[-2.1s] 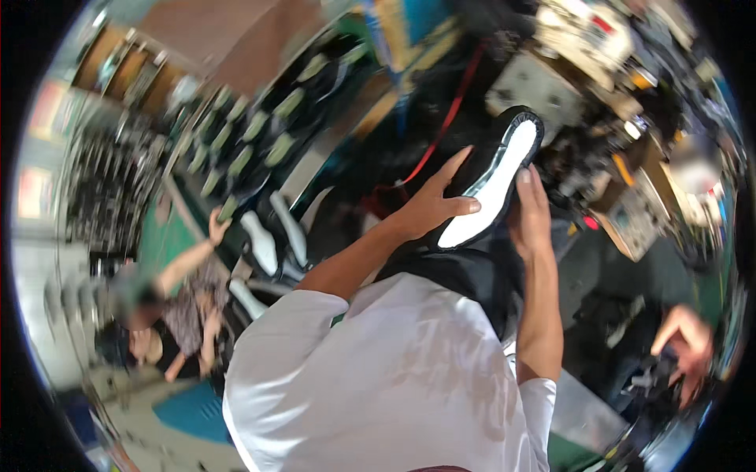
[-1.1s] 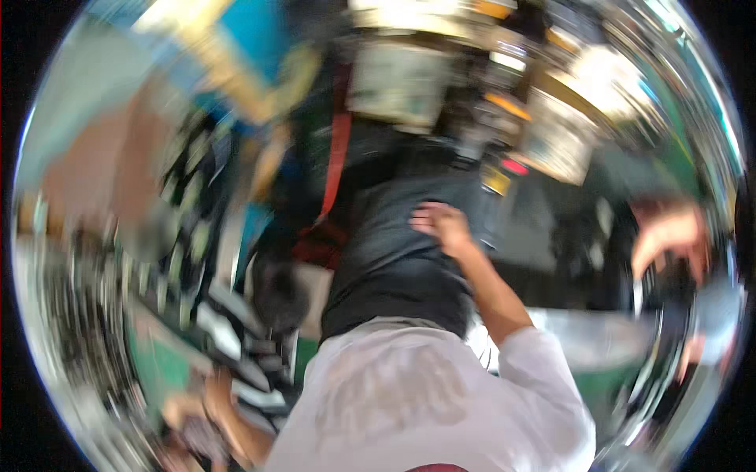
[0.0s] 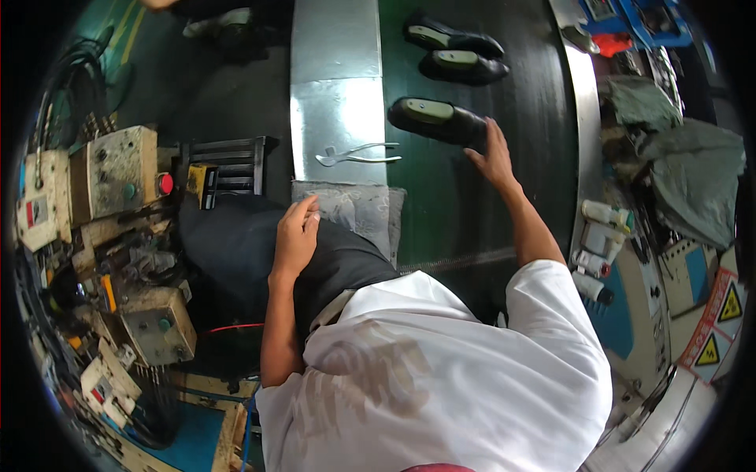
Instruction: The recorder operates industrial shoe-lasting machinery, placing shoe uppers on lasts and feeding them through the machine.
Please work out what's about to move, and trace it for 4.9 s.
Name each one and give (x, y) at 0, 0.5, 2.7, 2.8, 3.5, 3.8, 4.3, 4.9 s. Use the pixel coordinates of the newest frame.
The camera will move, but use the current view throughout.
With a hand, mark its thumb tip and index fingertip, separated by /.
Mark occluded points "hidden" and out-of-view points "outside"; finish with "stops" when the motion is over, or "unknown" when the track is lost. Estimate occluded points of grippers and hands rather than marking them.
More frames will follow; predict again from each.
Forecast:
black lasted shoe with white insole: (439, 123) (408, 102) (186, 279) (192, 279) (218, 254) (212, 252) (75, 302) (83, 293)
left hand: (317, 216)/(318, 200) (277, 190)/(268, 166) (159, 301)/(130, 277) (160, 292)/(136, 272) (176, 261)/(175, 255) (179, 267)/(181, 257) (187, 255)/(181, 257) (145, 403)/(141, 411)
right hand: (470, 150)/(488, 120) (420, 85)/(399, 95) (218, 289)/(181, 240) (218, 292)/(184, 238) (267, 278)/(230, 279) (255, 278)/(219, 280) (106, 308)/(81, 314) (123, 309)/(92, 314)

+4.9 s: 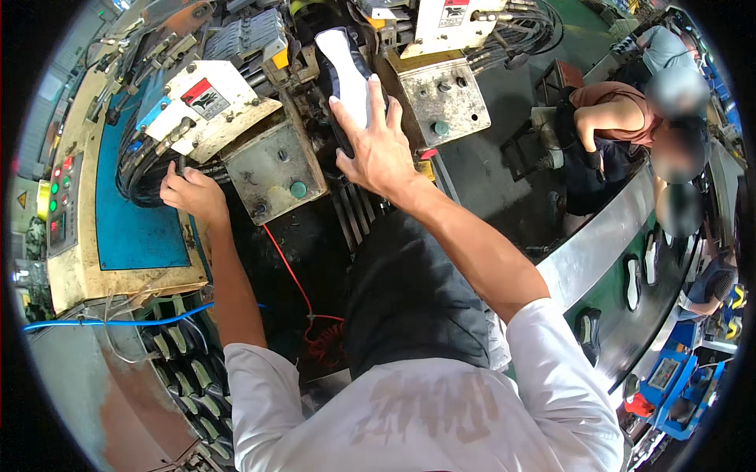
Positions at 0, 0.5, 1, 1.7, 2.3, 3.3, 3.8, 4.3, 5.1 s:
black lasted shoe with white insole: (347, 80) (350, 82) (327, 35) (307, 25) (307, 25) (307, 25) hidden hidden hidden
black lasted shoe with white insole: (577, 357) (577, 357) (577, 357) (577, 357) (566, 357) (556, 331) (458, 320) (474, 326) (476, 312)
left hand: (188, 168)/(173, 161) (188, 166)/(177, 163) (186, 173)/(176, 169) (182, 163)/(176, 164) (171, 152)/(160, 154) (533, 276)/(545, 246) (433, 252)/(442, 241) (462, 336)/(454, 267) (429, 262)/(430, 222)
right hand: (345, 152)/(333, 100) (350, 151)/(337, 101) (315, 76)/(307, 34) (356, 169)/(345, 135) (553, 377)/(578, 367) (563, 307)/(531, 295) (435, 319)/(450, 274) (442, 300)/(469, 261) (449, 318)/(452, 267)

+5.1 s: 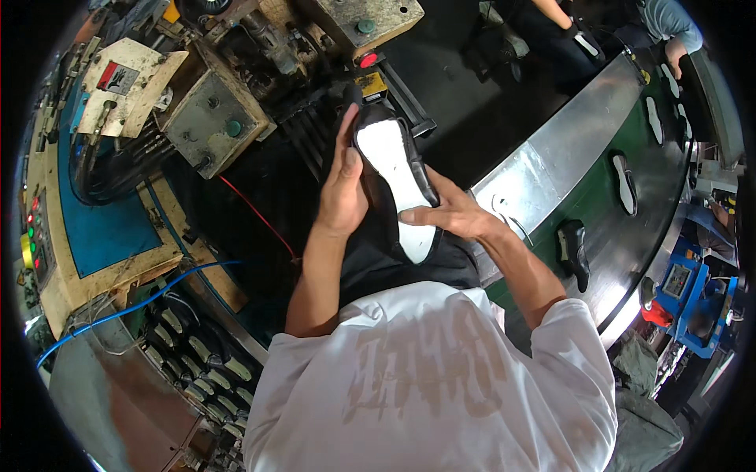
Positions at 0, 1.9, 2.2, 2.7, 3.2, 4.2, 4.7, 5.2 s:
black lasted shoe with white insole: hidden (191, 129) (228, 249) (261, 276) (269, 215) (266, 320) (357, 440) (383, 426)
black lasted shoe with white insole: (396, 179) outside outside (168, 1) outside hidden hidden hidden
left hand: (353, 147)/(357, 110) (185, 154)/(189, 124) (228, 270)/(228, 242) (253, 291)/(254, 268) (260, 230)/(260, 211) (281, 327)/(259, 324) (354, 437)/(356, 450) (321, 452)/(311, 455)
right hand: (405, 217)/(403, 160) (267, 32)/(242, 1) (261, 47)/(238, 17) (252, 58)/(237, 21) (209, 12)/outside (350, 130)/(339, 120) (336, 126)/(329, 115) (346, 146)/(338, 137)

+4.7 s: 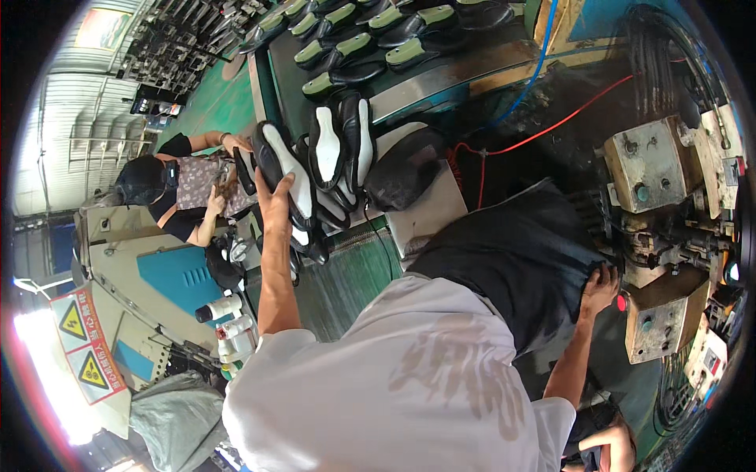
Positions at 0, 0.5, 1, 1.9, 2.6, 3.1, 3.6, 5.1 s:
black lasted shoe with white insole: (283, 173) (284, 196) hidden hidden hidden hidden hidden hidden
black lasted shoe with white insole: hidden hidden (417, 404) (442, 408) (584, 337) (572, 339) (576, 337) (581, 314)
left hand: (293, 175)/(265, 165) (264, 115)/(262, 102) (615, 320)/(621, 314) (531, 393)/(526, 388) (621, 328)/(636, 335) (561, 359)/(601, 369) (569, 355)/(594, 364) (612, 284)/(612, 280)
right hand: (598, 270)/(605, 264) (586, 278)/(593, 272) (444, 426)/(453, 433) (430, 394)/(430, 405) (554, 330)/(576, 340) (547, 322)/(583, 346) (549, 319)/(584, 345) (538, 321)/(564, 317)

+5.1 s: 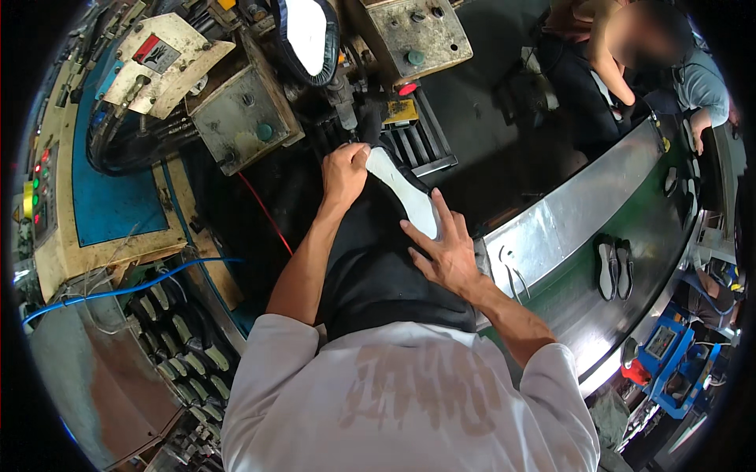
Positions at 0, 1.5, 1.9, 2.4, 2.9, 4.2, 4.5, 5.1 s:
black lasted shoe with white insole: (307, 35) (265, 272) (283, 248) (303, 190) (276, 243) (391, 427) hidden hidden
black lasted shoe with white insole: (403, 195) (283, 10) outside outside outside stops
left hand: (365, 148)/(364, 145) (245, 284)/(259, 260) (264, 261)/(276, 238) (278, 203)/(288, 176) (283, 284)/(247, 238) (392, 427)/(391, 430) outside (439, 186)/(453, 180)
right hand: (416, 253)/(404, 226) (296, 74)/(291, 31) (281, 36)/(271, 0) (266, 1)/outside (304, 86)/(280, 57) (371, 138)/(365, 129) (369, 177)/(360, 169) (583, 299)/(602, 290)

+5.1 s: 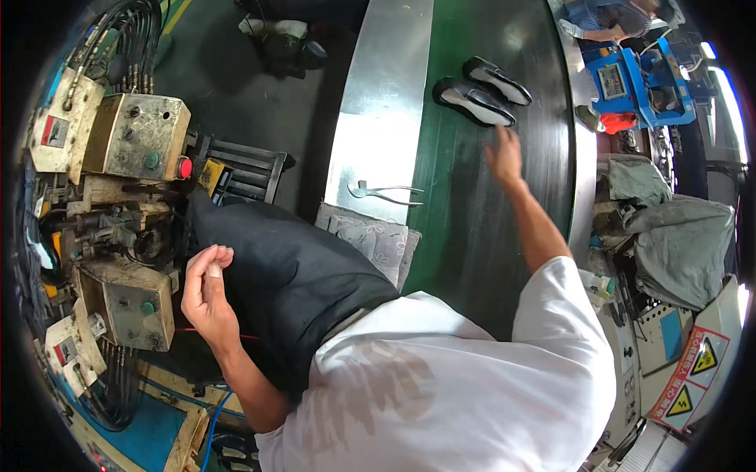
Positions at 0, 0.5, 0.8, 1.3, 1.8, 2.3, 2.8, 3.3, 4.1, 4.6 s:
black lasted shoe with white insole: (44, 255) (44, 255) (44, 255) (44, 255) (44, 255) (44, 255) (44, 255) (44, 255) (78, 275) (170, 398)
black lasted shoe with white insole: (475, 103) (465, 116) (453, 141) (241, 238) (219, 310) (220, 298) (214, 265) (213, 265) (83, 236) (76, 247)
left hand: (210, 266)/(215, 249) (240, 255)/(243, 242) (289, 201)/(292, 187) (208, 253)/(191, 233) (235, 321)/(190, 305) (234, 308)/(192, 294) (190, 250)/(187, 243) (186, 257)/(186, 253) (72, 278)/(72, 262) (189, 405)/(184, 379)
right hand: (490, 146)/(497, 122) (462, 128)/(480, 100) (446, 148)/(458, 138) (290, 257)/(258, 190) (261, 282)/(216, 261) (262, 276)/(221, 252) (280, 278)/(229, 282) (273, 272)/(235, 284) (123, 245)/(86, 256) (109, 268)/(81, 274)

